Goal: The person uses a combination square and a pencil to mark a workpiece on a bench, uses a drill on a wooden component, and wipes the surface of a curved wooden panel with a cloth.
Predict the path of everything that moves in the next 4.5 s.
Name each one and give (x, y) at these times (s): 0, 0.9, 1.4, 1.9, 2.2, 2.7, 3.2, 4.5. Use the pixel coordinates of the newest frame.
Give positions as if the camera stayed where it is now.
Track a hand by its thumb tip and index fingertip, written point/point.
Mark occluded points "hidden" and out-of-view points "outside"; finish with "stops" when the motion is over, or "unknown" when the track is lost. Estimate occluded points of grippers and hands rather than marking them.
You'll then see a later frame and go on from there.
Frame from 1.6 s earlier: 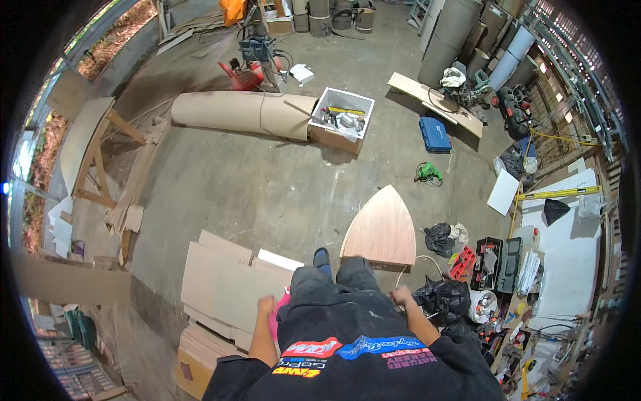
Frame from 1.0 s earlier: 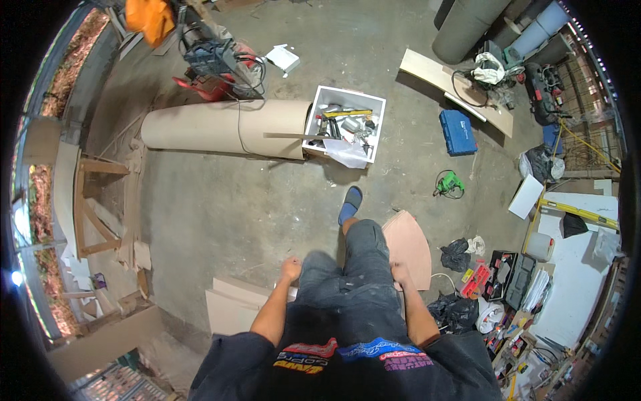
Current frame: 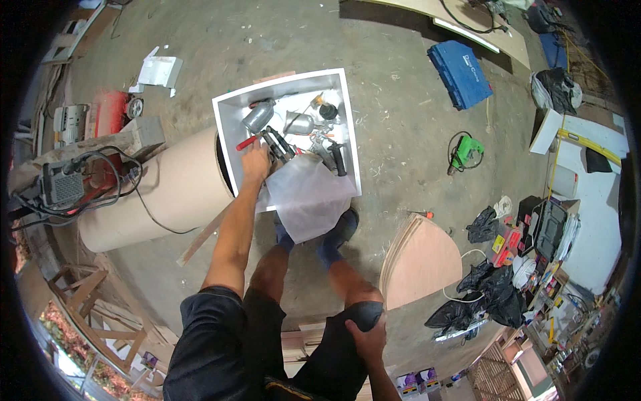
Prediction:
try square with yellow-streaked blade: (293, 120) outside outside outside outside outside outside outside
left hand: (266, 152)/(262, 144) outside outside outside outside outside outside outside
right hand: (349, 323)/(382, 310) outside outside outside outside outside outside outside

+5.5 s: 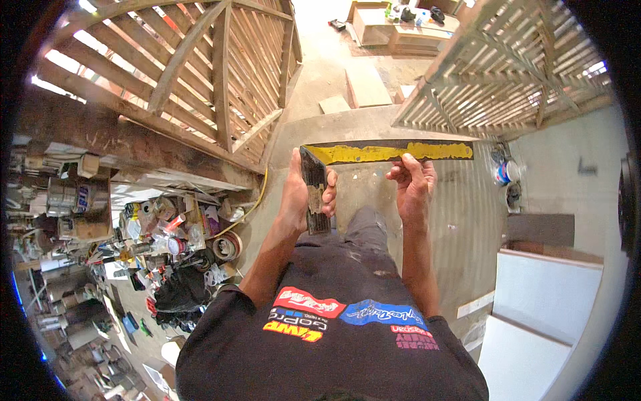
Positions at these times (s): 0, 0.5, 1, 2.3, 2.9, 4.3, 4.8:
try square with yellow-streaked blade: (373, 153) (353, 48) (339, 24) outside outside (175, 38) (158, 40)
left hand: (289, 149)/(328, 183) (284, 55)/(324, 70) (343, 28)/(342, 42) outside outside (168, 54)/(170, 55) (150, 62)/(151, 63)
right hand: (408, 155)/(408, 151) (377, 50)/(373, 48) (355, 31)/(349, 41) outside outside (180, 25)/(181, 26) (160, 27)/(160, 28)

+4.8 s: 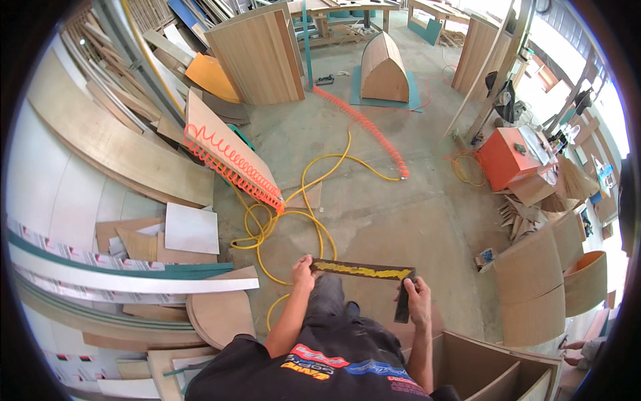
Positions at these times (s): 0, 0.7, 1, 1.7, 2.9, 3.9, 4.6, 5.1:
try square with yellow-streaked blade: (369, 272) (345, 127) (360, 93) (357, 46) (319, 9) (325, 12) stops
left hand: (308, 254)/(308, 254) (298, 132)/(301, 135) (323, 90)/(326, 95) (330, 61)/(334, 62) (320, 15)/(318, 13) stops
right hand: (407, 281)/(404, 281) (371, 119)/(371, 124) (385, 93)/(384, 98) (372, 49)/(367, 51) (324, 13)/(323, 14) (326, 17)/(326, 18) stops

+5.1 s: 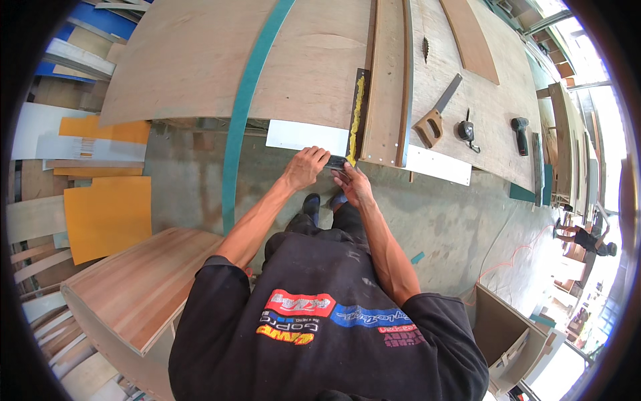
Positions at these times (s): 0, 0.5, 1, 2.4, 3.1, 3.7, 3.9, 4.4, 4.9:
try square with yellow-streaked blade: (357, 123) (356, 124) (354, 123) (333, 126) (320, 172) (275, 187) (244, 204) (232, 153) (242, 70)
left hand: (318, 168)/(326, 154) (318, 166)/(326, 153) (317, 166)/(325, 152) (321, 201)/(320, 181) (370, 216)/(352, 210) (327, 226)/(305, 219) (312, 231)/(289, 221) (287, 188)/(265, 175) (280, 91)/(265, 86)
right hand: (347, 164)/(343, 161) (359, 190)/(354, 191) (359, 210)/(357, 212) (346, 160)/(339, 159) (341, 169)/(344, 176) (297, 185)/(298, 190) (277, 205)/(279, 211) (289, 167)/(290, 174) (341, 84)/(335, 86)

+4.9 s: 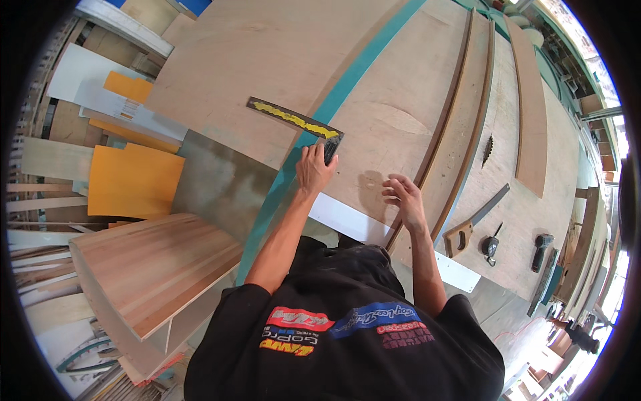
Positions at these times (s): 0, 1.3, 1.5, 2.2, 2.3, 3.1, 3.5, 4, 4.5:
try square with yellow-streaked blade: (302, 122) (293, 118) (299, 113) (296, 115) (295, 114) (294, 114) (295, 116) (290, 113) (295, 115)
small dark marking tool: (498, 230) (501, 226) (499, 232) hidden hidden (332, 121) (337, 113) (322, 114) (348, 117)
left hand: (334, 158)/(321, 148) (317, 148)/(305, 123) (324, 150)/(315, 124) (328, 150)/(317, 124) stops
right hand: (395, 180)/(389, 177) (494, 229)/(493, 233) (491, 235)/(493, 240) (435, 142)/(430, 141) (387, 130)/(385, 130) (335, 136)/(335, 134) (339, 123)/(342, 121) (323, 120)/(325, 119) (345, 124)/(348, 124)

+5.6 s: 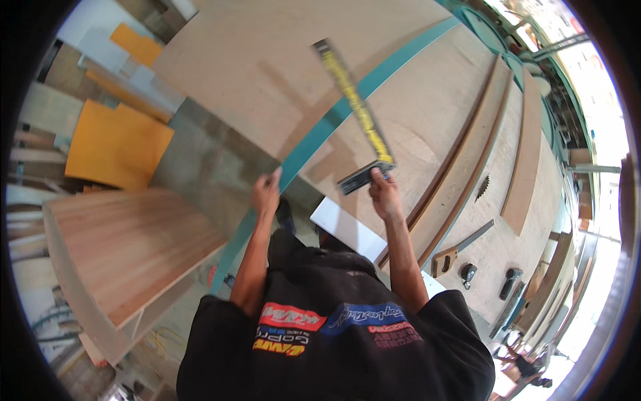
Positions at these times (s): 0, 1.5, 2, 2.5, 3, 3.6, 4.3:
try square with yellow-streaked blade: (361, 112) (302, 159) (293, 148) (293, 157) stops
long teal laminate strip: (335, 116) (326, 140) (339, 136) (338, 146) (340, 149) stops
small dark marking tool: (386, 174) (341, 196) (333, 182) (330, 192) (335, 191) stops
left hand: (279, 170)/(273, 183) (286, 185)/(281, 193) (318, 200)/(300, 165) (319, 213)/(306, 169) (319, 213)/(312, 171) stops
right hand: (375, 169)/(378, 175) (330, 192)/(327, 194) (322, 180)/(319, 184) (319, 188)/(316, 193) (321, 188)/(320, 186) (326, 189)/(330, 174) (326, 189)/(329, 175)

